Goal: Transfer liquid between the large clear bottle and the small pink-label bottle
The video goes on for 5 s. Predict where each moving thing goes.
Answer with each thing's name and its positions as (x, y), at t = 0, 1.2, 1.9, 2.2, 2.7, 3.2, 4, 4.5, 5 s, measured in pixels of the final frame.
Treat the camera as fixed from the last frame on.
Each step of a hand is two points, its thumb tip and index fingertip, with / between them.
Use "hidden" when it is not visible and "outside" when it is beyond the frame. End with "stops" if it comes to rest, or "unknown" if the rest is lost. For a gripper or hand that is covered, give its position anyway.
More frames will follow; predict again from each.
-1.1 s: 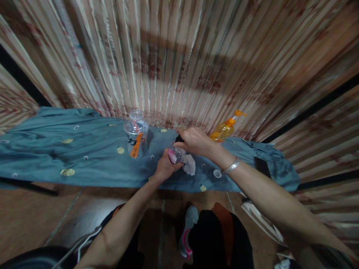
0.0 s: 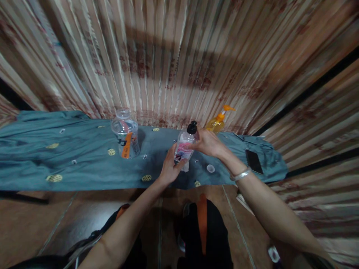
small pink-label bottle with black pump: (185, 146) (213, 144) (203, 151) stops
large clear bottle with orange label: (126, 136) (126, 136) (126, 136) (126, 136) (129, 129) (133, 136) (140, 148) stops
white bottle cap: (211, 168) (211, 168) (198, 164) (189, 161) (116, 102) (125, 117) (148, 133) stops
left hand: (186, 159)/(179, 144) (204, 164)/(201, 156) (179, 162)/(175, 152) (152, 154)/(135, 136) (140, 143)/(110, 129) (142, 144)/(125, 130) (150, 155)/(136, 138) stops
right hand: (186, 146)/(189, 135) (213, 147)/(214, 135) (207, 171)/(206, 165) (186, 163)/(189, 159) (108, 106)/(123, 101) (124, 120)/(129, 114) (153, 138)/(151, 132) (152, 141)/(148, 128) (150, 140)/(152, 134)

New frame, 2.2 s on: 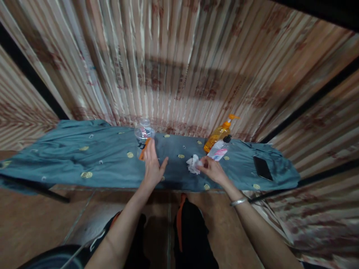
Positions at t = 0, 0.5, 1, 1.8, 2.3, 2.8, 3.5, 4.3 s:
large clear bottle with orange label: (145, 138) (147, 134) (150, 141) (156, 151) (156, 152) (155, 152) (157, 151) (158, 149)
white bottle cap: (200, 164) (144, 113) (148, 124) (166, 137) stops
left hand: (167, 156)/(153, 140) (155, 147)/(132, 134) (157, 148)/(143, 135) (164, 157)/(153, 142) (164, 158)/(153, 143) (165, 157)/(154, 142) stops
right hand: (197, 167)/(199, 163) (138, 115)/(146, 111) (146, 127)/(150, 122) (169, 142)/(167, 136) (169, 144)/(164, 133) (166, 143)/(167, 138) (165, 142)/(168, 140) (168, 134)/(173, 136)

